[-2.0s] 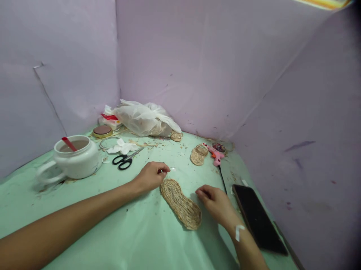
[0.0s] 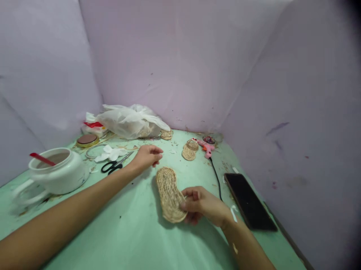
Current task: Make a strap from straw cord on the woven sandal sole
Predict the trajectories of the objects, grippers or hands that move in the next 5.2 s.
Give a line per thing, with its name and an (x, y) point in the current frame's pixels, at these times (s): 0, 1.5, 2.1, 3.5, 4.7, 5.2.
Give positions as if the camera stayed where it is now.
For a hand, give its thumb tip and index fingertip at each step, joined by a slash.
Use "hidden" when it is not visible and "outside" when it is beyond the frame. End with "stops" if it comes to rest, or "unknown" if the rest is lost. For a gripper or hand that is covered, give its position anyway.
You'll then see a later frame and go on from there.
plain woven straw sole: (170, 195) (164, 200) (162, 196) (181, 191) (178, 176) (165, 159)
left hand: (163, 158)/(163, 156) (153, 186)/(148, 196) (155, 197)/(155, 203) (175, 190)/(181, 188) (180, 167)/(175, 169) (165, 153)/(161, 154)
right hand: (179, 207)/(178, 204) (176, 198)/(175, 200) (177, 195)/(171, 181) (189, 175)/(184, 180) (190, 171)/(192, 171) (179, 151)/(188, 148)

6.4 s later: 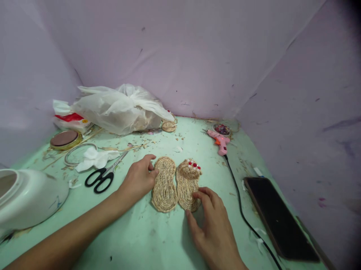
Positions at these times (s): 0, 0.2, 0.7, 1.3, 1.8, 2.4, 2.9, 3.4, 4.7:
plain woven straw sole: (164, 184) (165, 184) (165, 184) (165, 205) (168, 220) (182, 202) (183, 197) (183, 197) (175, 208)
straw sandal with red beaded strap: (188, 184) (188, 185) (187, 183) (191, 160) stops
left hand: (156, 169)/(156, 159) (160, 185)/(160, 170) (161, 208)/(161, 187) (159, 221)/(163, 207) (162, 197)/(179, 190) (171, 213)/(177, 204) (176, 213)/(183, 209) (177, 211)/(181, 214) (177, 206)/(174, 210)
right hand: (193, 211)/(193, 196) (192, 211)/(193, 195) (190, 203)/(194, 191) (176, 208)/(174, 202) (149, 258)/(176, 207) (197, 221)/(187, 218) (190, 215)/(181, 207) (191, 210)/(183, 209) (184, 203)/(179, 200)

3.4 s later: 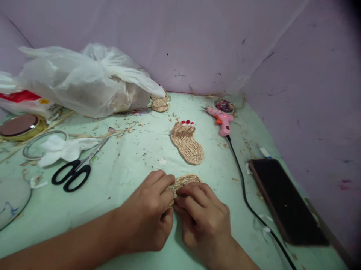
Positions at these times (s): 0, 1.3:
plain woven straw sole: (177, 190) (168, 201)
left hand: (169, 207)/(174, 210) (170, 199)/(166, 205)
right hand: (186, 205)/(176, 205) (178, 194)/(172, 191)

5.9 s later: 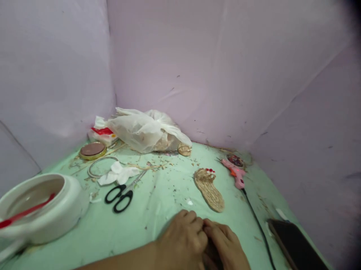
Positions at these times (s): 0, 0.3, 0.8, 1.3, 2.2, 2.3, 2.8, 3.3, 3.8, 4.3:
plain woven straw sole: hidden (202, 245) (203, 245) (202, 243) (201, 240) (206, 252) (206, 256) (205, 254) (208, 257) (210, 260)
left hand: (205, 257)/(204, 246) (204, 261)/(209, 263) (203, 258)/(207, 264) (204, 259)/(210, 262) (186, 251)/(179, 234) (186, 236)/(180, 226) outside/(213, 252) outside/(214, 258) outside/(217, 246) outside
right hand: (210, 251)/(200, 232) (216, 260)/(205, 244) (217, 261)/(204, 243) (215, 258)/(203, 239) (229, 238)/(223, 228) (228, 244)/(223, 241) outside/(206, 247) outside/(207, 249) outside/(213, 249) outside

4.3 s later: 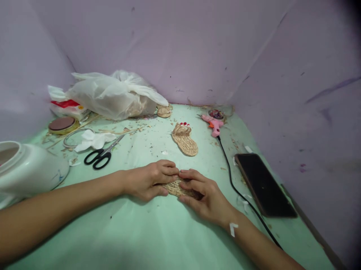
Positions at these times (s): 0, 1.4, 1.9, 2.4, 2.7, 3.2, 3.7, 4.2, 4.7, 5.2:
plain woven straw sole: (177, 186) (178, 175) (165, 180) (167, 178) (167, 178) (168, 178) (167, 180) (164, 166) stops
straw sandal with red beaded strap: (184, 140) (184, 140) (184, 140) (184, 140) (184, 140) (184, 140) (184, 140) (181, 139) (184, 148) (183, 147)
left hand: (171, 193)/(184, 190) (154, 163)/(151, 151) (156, 173)/(157, 167) (121, 148)/(122, 141) (145, 166)/(153, 163) (157, 160)/(160, 156) (158, 161)/(156, 161) (154, 152)/(152, 152) stops
right hand: (182, 198)/(179, 189) (187, 188)/(191, 174) (185, 163)/(187, 161) (186, 169)/(188, 163) (185, 176)/(184, 168) (181, 183)/(180, 169) (182, 182)/(182, 169) (188, 147)/(196, 138) (200, 167)/(198, 158) (179, 162)/(189, 149)

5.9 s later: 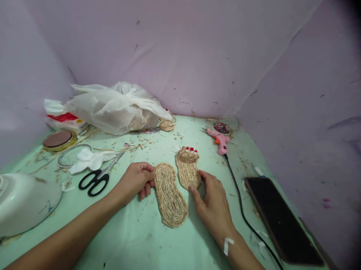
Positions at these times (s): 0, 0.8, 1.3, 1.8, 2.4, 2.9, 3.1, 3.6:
plain woven straw sole: (169, 195) (160, 183) (155, 203) (157, 202) (162, 205) (164, 211) (163, 214) (165, 216)
left hand: (157, 175)/(155, 175) (142, 186)/(140, 184) (129, 243)/(132, 234) (125, 224)/(132, 204) (130, 215)/(146, 199) (140, 189)/(146, 178) (145, 185)/(149, 175) (143, 186)/(146, 174)
right hand: (194, 186)/(198, 173) (185, 214)/(184, 192) (185, 204)/(184, 185) (185, 203)/(188, 185) (188, 208)/(189, 213) (187, 218)/(184, 221) (185, 225)/(186, 238) (189, 227)/(192, 233)

